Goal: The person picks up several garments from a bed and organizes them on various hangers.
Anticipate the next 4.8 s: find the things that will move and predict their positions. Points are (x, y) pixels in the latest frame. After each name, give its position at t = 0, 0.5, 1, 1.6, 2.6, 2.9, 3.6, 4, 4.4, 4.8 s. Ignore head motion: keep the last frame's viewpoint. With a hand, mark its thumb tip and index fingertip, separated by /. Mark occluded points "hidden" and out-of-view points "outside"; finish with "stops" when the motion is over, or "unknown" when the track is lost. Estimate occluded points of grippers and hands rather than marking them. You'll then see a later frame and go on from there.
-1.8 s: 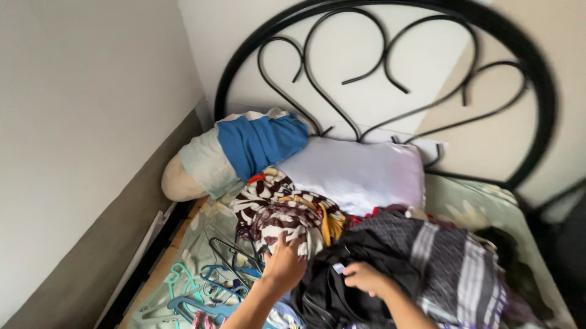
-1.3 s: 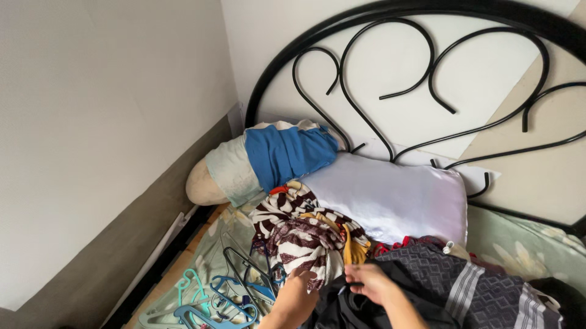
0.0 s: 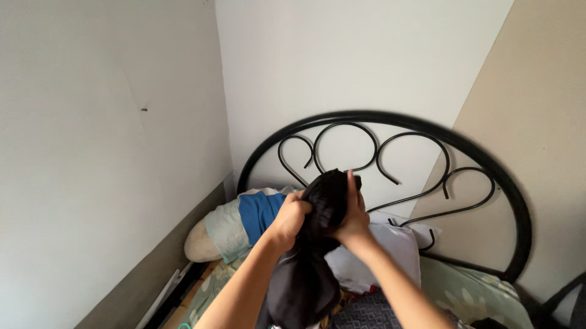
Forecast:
black pants with white label: (313, 247) (306, 265) (312, 268) (310, 267) (310, 265) (319, 269) (288, 263) (313, 283) (315, 265) (291, 276)
left hand: (312, 210)/(324, 202) (252, 234)/(248, 212) (302, 227)/(313, 232) (278, 269)/(276, 246) (299, 278)/(291, 248) (271, 236)/(283, 244) (246, 245)/(240, 242) (295, 243)/(297, 239) (277, 246)/(288, 248) (278, 204)/(287, 206)
right hand: (320, 226)/(355, 171) (353, 225)/(350, 200) (326, 277)/(320, 218) (324, 212)/(310, 216) (324, 217)/(313, 217) (362, 223)/(363, 202) (341, 205)/(334, 208) (294, 207)/(297, 221) (361, 189)/(367, 200) (320, 253)/(309, 244)

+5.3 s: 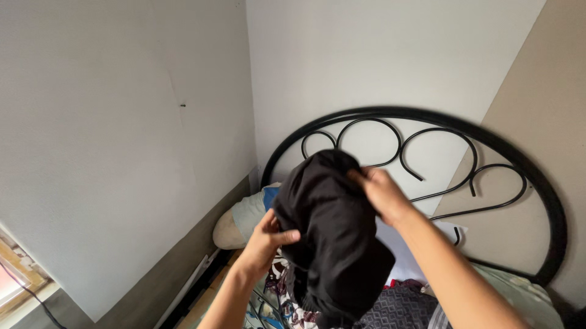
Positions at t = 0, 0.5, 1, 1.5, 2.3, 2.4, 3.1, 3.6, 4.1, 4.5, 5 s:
black pants with white label: (334, 238) (376, 219) (313, 257) (332, 248) (303, 246) (309, 247) (330, 256) (313, 255) (318, 259) (323, 265) (308, 265)
left hand: (303, 240)/(290, 205) (258, 241)/(270, 238) (335, 221)/(333, 207) (327, 263)/(313, 243) (283, 200)/(290, 206) (291, 210)/(296, 217) (320, 229)/(303, 218) (297, 194)/(304, 197) (289, 247)/(295, 199) (301, 220)/(305, 228) (297, 210)/(310, 218)
right hand: (351, 173)/(342, 178) (510, 85)/(506, 95) (339, 226)/(338, 214) (326, 172)/(308, 191) (349, 201)/(344, 200) (348, 196)/(340, 195) (337, 187)/(327, 195) (341, 199)/(343, 187) (342, 194)/(332, 198) (327, 211)/(326, 206) (321, 246)/(327, 230)

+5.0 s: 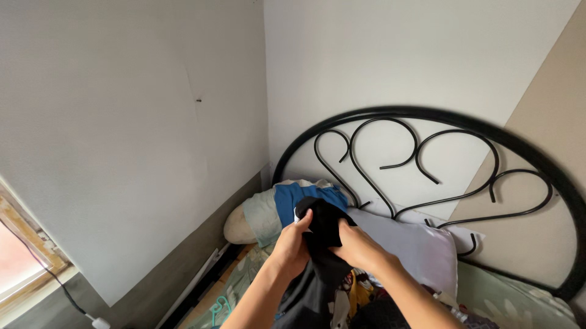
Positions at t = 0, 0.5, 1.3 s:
black pants with white label: (319, 265) (329, 222) (363, 259)
left hand: (310, 210)/(323, 218) (308, 276)/(297, 237) (371, 195)/(376, 199)
right hand: (332, 247)/(338, 232) (384, 102)/(368, 95) (374, 292)/(354, 281)

